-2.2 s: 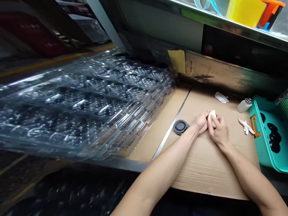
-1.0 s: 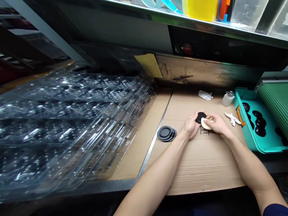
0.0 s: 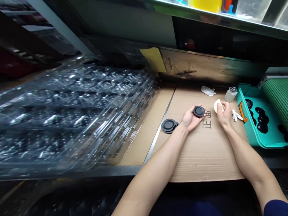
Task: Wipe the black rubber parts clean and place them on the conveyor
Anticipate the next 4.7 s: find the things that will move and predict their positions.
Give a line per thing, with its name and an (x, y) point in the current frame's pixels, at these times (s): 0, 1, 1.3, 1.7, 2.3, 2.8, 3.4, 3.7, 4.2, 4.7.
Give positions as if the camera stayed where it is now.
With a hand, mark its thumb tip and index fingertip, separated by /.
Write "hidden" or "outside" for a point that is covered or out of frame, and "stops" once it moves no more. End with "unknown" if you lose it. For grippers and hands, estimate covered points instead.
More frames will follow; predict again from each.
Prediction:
black rubber disc: (199, 111) (197, 111) (197, 112) (202, 118) (203, 116) (204, 118) (205, 118) (206, 118) (197, 116) (203, 113)
cream half-round sponge: (218, 106) (212, 113) stops
small white cloth: (237, 116) (237, 116) (223, 109) (202, 112) hidden hidden hidden (211, 110) (217, 109) (223, 108)
left hand: (195, 105)/(202, 104) (190, 101)/(200, 104) (189, 104)/(203, 107) (199, 105)/(205, 116) (201, 106)/(205, 118) (204, 108)/(208, 122) (204, 109)/(208, 122) (205, 109)/(209, 121) (194, 111)/(203, 112) (207, 112)/(202, 104)
right hand: (218, 104)/(220, 104) (216, 107)/(216, 110) (223, 110)/(223, 111) (203, 115)/(203, 117) (204, 114)/(205, 118) (206, 115)/(206, 118) (206, 115)/(206, 118) (206, 114)/(206, 118) (217, 108)/(216, 110) (222, 106)/(221, 109)

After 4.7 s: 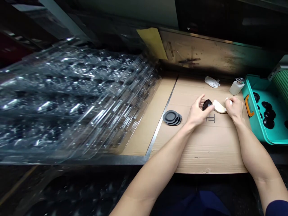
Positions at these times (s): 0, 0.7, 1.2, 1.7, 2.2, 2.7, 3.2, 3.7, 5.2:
black rubber disc: (207, 105) (207, 105) (201, 99) (196, 94) (192, 89) stops
black rubber disc: hidden hidden outside outside (282, 82) (203, 102) hidden hidden (209, 106)
cream half-round sponge: (219, 107) (219, 107) (230, 105) (229, 103) (228, 101) (227, 98) (207, 101) (206, 103) (214, 107)
small white cloth: (229, 101) (233, 107) stops
right hand: (228, 99)/(226, 102) (214, 109)/(214, 104) (212, 109)/(213, 105) (212, 110)/(213, 107) (212, 109)/(213, 106) (215, 104)/(216, 98) (204, 104)/(205, 98) (205, 105)/(205, 99) (213, 105)/(211, 104)

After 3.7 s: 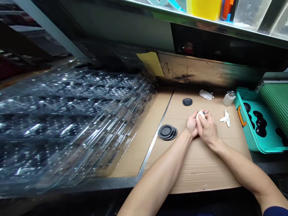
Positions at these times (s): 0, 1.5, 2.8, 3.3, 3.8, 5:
black rubber disc: hidden (203, 117) (203, 117) (201, 113) (201, 116) (207, 123)
cream half-round sponge: (200, 115) (208, 118) (214, 110) (214, 119) stops
small white cloth: (225, 118) (225, 118) (225, 118) (226, 112) (210, 117) (234, 88)
left hand: (198, 110)/(206, 106) (200, 110)/(207, 111) (199, 110)/(206, 110) (195, 107)/(205, 108) (195, 109)/(208, 113) (207, 111)/(211, 121)
right hand: (200, 116)/(199, 110) (207, 116)/(205, 115) (215, 110)/(216, 108) (226, 112)/(226, 111) (210, 113)/(208, 114) (236, 87)/(233, 87)

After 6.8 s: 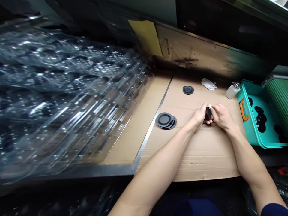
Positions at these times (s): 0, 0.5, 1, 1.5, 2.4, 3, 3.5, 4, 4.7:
black rubber disc: (208, 113) (209, 115) (210, 116) (209, 115) (203, 109) (208, 109) (159, 120) (161, 118) (166, 119)
small white cloth: (210, 107) (211, 107) (212, 108) (212, 107) (225, 108) (230, 113) (233, 116) stops
left hand: (208, 101)/(213, 113) (209, 103)/(213, 116) (211, 105)/(213, 119) (210, 105)/(213, 117) (201, 105)/(211, 110) (205, 101)/(213, 105) (168, 114)/(158, 115) (172, 116)/(162, 113) (177, 128)/(173, 107)
right hand: (212, 109)/(209, 110) (212, 110)/(211, 112) (213, 112)/(212, 114) (212, 111)/(211, 113) (221, 106)/(219, 107) (222, 107)/(222, 102) (210, 113)/(211, 109) stops

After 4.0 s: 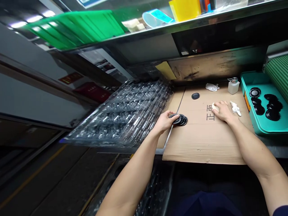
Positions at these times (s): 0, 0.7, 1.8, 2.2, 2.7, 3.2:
orange-handled knife: (269, 144) (269, 144) (269, 144) outside (211, 208) (198, 194)
left hand: (181, 116)/(176, 115) (186, 124)/(183, 110) (219, 190)/(219, 180) (215, 194)/(216, 181) unknown
right hand: (213, 109)/(214, 106) (213, 109)/(214, 106) outside outside outside/(241, 202) (224, 202)/(229, 200)

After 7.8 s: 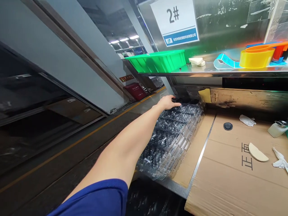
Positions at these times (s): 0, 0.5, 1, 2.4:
black rubber disc: hidden hidden outside (274, 148)
left hand: (182, 105)/(176, 98) (196, 107)/(191, 99) (209, 123)/(210, 113) (282, 146)/(279, 139)

